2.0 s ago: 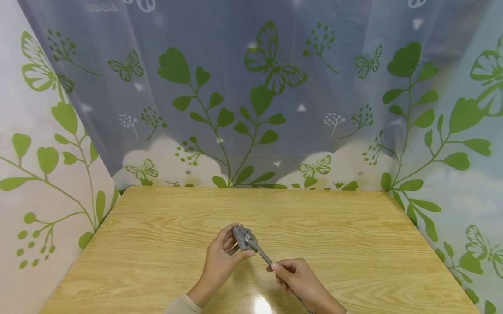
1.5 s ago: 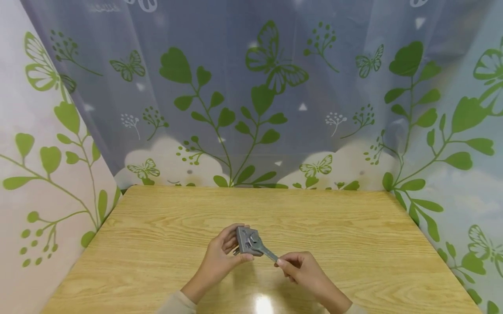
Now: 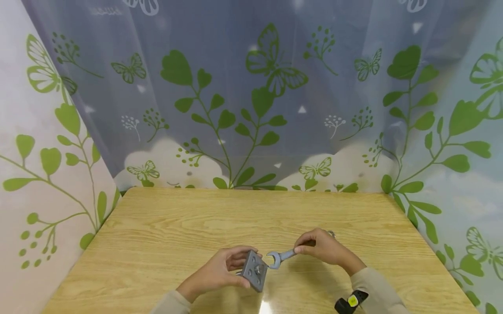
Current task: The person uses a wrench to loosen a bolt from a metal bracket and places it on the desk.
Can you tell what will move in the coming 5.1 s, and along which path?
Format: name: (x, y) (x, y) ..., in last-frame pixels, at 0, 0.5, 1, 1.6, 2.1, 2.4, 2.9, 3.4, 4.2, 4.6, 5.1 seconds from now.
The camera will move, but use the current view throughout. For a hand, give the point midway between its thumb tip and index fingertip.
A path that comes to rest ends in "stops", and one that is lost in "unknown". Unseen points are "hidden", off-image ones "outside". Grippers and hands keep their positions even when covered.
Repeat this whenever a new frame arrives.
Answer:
silver combination wrench: (300, 249) (313, 248) (323, 254) (327, 251) stops
gray square metal bracket: (255, 271) (244, 257) (245, 257) (246, 253) (246, 250) (247, 249) (247, 246) (254, 245) (257, 249) stops
silver hex bolt: (257, 270) (247, 255) (248, 255) (248, 251) (249, 249) (248, 246) (249, 245) (256, 246) (256, 250) stops
left hand: (255, 259) (246, 247) (246, 247) (246, 244) (247, 241) (247, 240) (249, 237) (259, 239) (262, 243) stops
right hand: (292, 246) (307, 242) (319, 242) (321, 240) (322, 241) (322, 242) (312, 230) (268, 238) (261, 244) (261, 241) (264, 245)

